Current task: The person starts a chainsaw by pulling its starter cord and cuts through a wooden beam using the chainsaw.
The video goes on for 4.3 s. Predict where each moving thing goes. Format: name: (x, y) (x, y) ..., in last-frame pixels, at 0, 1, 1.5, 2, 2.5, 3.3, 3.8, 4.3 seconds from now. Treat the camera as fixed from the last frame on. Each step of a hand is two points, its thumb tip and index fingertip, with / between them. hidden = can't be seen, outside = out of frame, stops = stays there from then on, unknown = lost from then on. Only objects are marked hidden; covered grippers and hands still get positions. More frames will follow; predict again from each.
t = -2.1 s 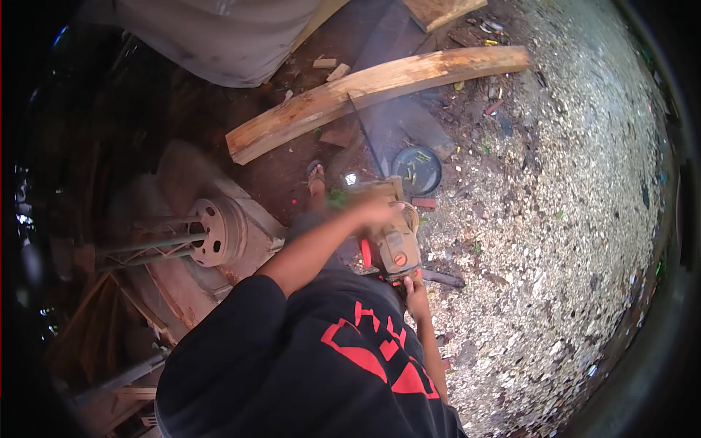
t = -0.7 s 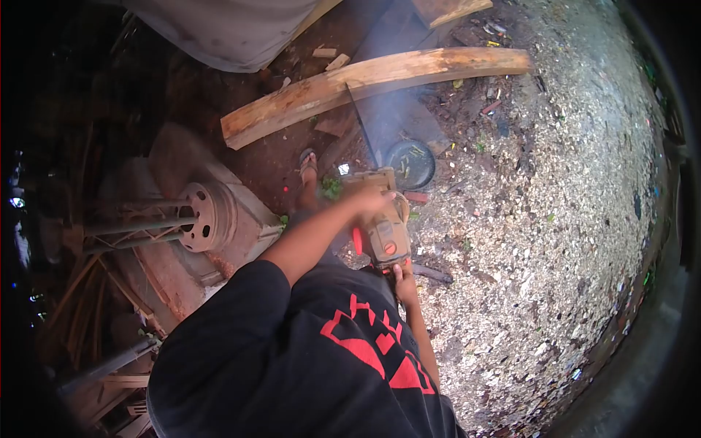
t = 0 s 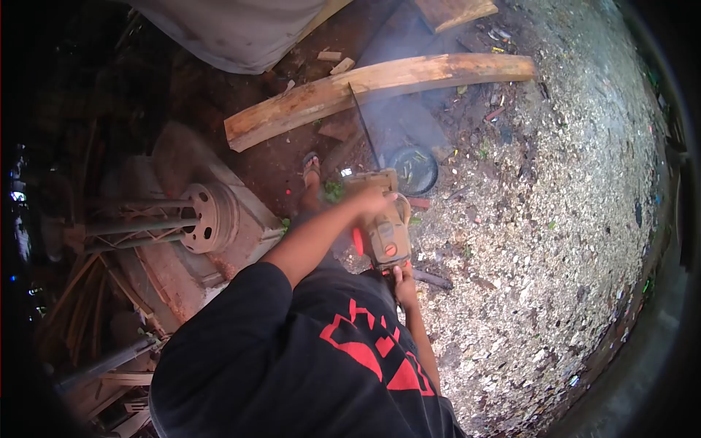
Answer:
tan and orange chainsaw: (381, 214) (378, 209) (380, 216) (378, 203) (379, 209) (377, 202) stops
left hand: (394, 196)/(386, 198) (389, 190)/(383, 192) (392, 200)/(386, 196) (388, 185)/(384, 181) (388, 190)/(385, 190) (389, 184)/(382, 183) (389, 187)/(382, 183) (386, 180)/(381, 182)
right hand: (396, 268)/(395, 267) (392, 265)/(393, 261) (397, 270)/(395, 272) (393, 258)/(391, 259) (394, 263)/(393, 263) (394, 256)/(390, 256) (393, 258)/(390, 256) (391, 252)/(389, 253)

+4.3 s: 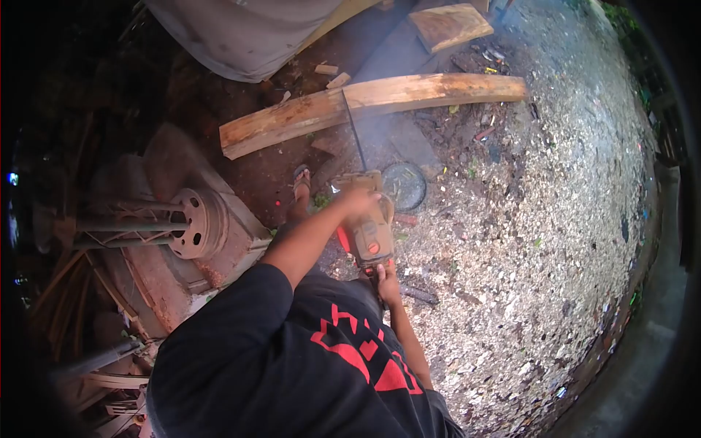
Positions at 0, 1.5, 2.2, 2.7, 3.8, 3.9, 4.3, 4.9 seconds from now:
tan and orange chainsaw: (366, 212) (366, 202) (365, 206) (363, 197) (367, 207) (367, 206) (362, 187) (366, 211)
left hand: (377, 195)/(373, 196) (381, 185)/(372, 184) (379, 189)/(370, 189) (378, 178)/(365, 179) (381, 187)/(366, 186) (381, 187)/(366, 186) (376, 166)/(360, 168) (381, 190)/(366, 192)
right hand: (381, 265)/(378, 266) (382, 255)/(378, 254) (381, 257)/(379, 254) (377, 252)/(376, 249) (383, 260)/(383, 254) (383, 259)/(380, 256) (378, 245)/(378, 241) (384, 264)/(382, 260)

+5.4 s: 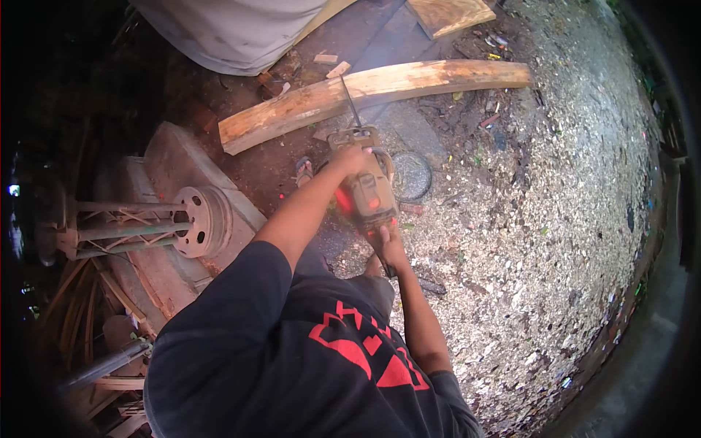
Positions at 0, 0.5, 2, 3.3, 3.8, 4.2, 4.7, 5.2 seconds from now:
tan and orange chainsaw: (364, 173) (365, 180) (375, 216) (370, 193) (371, 203) (369, 190) (370, 194) (364, 174)
left hand: (370, 149)/(358, 151) (369, 160)/(359, 160) (389, 195)/(373, 196) (376, 172)/(363, 169) (379, 185)/(367, 182) (374, 173)/(362, 169) (373, 177)/(362, 172) (365, 155)/(353, 153)
right hand: (381, 231)/(382, 223) (385, 240)/(383, 234) (392, 271)/(389, 269) (387, 248)/(385, 242) (390, 257)/(387, 257) (387, 246)/(385, 240) (387, 248)/(385, 244) (383, 230)/(383, 222)

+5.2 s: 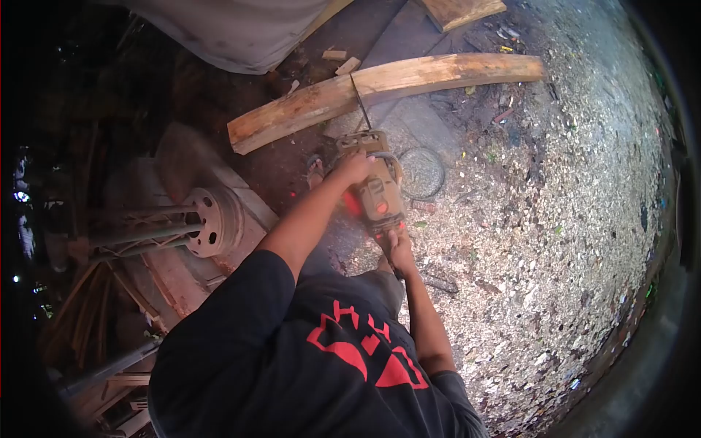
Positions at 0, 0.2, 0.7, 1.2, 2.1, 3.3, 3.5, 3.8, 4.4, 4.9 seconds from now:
tan and orange chainsaw: (372, 176) (373, 175) (378, 192) (375, 184) (377, 192) (382, 217) (383, 219) (379, 208) (376, 185) (370, 171)
left hand: (373, 157)/(362, 155) (373, 157)/(362, 154) (380, 175)/(369, 171) (378, 164)/(366, 162) (386, 173)/(370, 170) (397, 195)/(384, 197) (399, 200)/(385, 199) (394, 186)/(379, 189) (387, 163)/(374, 167) (383, 147)/(369, 153)
right hand: (392, 234)/(392, 225) (391, 235)/(390, 228) (396, 249)/(395, 244) (393, 240)/(392, 235) (394, 250)/(394, 247) (400, 272)/(398, 270) (399, 275)/(397, 274) (395, 266)/(394, 261) (393, 241)/(399, 232) (386, 229)/(391, 220)

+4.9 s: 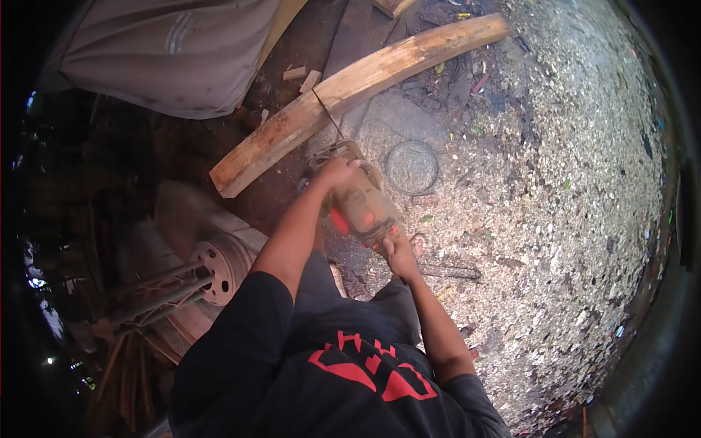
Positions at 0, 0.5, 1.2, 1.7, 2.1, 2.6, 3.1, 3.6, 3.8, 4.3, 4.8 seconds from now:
tan and orange chainsaw: (353, 188) (353, 189) (365, 212) (373, 221) (375, 225) (373, 223) (373, 221) (373, 217) (365, 207) (350, 182) (362, 206)
left hand: (358, 160)/(347, 169) (358, 161)/(347, 171) (373, 187)/(360, 193) (377, 196)/(365, 202) (382, 203)/(372, 206) (380, 201)/(370, 206) (382, 198)/(373, 204) (378, 194)/(369, 199) (372, 184)/(361, 190) (357, 159)/(345, 165) (369, 180)/(356, 185)
right hand: (385, 242)/(387, 232) (387, 243)/(384, 237) (399, 267)/(404, 254) (405, 275)/(407, 270) (410, 274)/(409, 289) (406, 273)/(407, 280) (406, 271)/(410, 269) (404, 266)/(406, 270) (397, 259)/(398, 258) (385, 234)/(385, 232) (396, 257)/(399, 251)

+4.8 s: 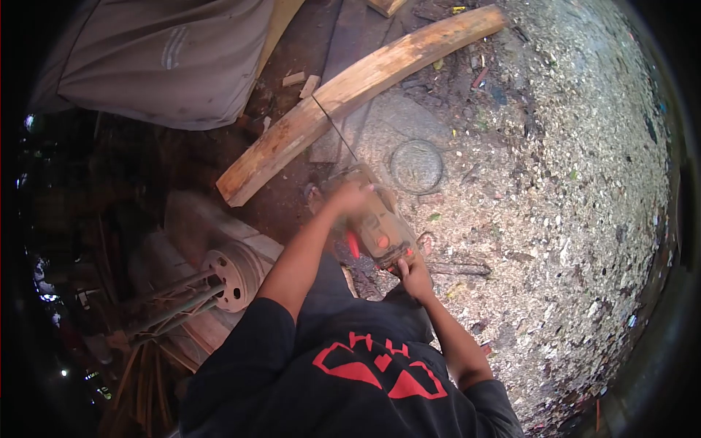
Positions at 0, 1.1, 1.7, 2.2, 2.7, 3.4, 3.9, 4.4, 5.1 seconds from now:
tan and orange chainsaw: (366, 210) (381, 226) (386, 232) (381, 227) (379, 224) (381, 228) (381, 226) (363, 204) (358, 198)
left hand: (372, 185)/(359, 189) (386, 205)/(372, 208) (395, 213)/(385, 217) (387, 208)/(377, 210) (383, 203)/(372, 208) (385, 207)/(376, 210) (385, 207)/(379, 210) (368, 181)/(358, 185) (363, 173)/(352, 180)
right hand: (401, 259)/(405, 253) (414, 279)/(420, 272) (420, 282)/(423, 285) (415, 277)/(417, 276) (412, 274)/(413, 279) (414, 278)/(417, 281) (413, 278)/(417, 279) (397, 255)/(401, 253) (393, 251)/(403, 241)

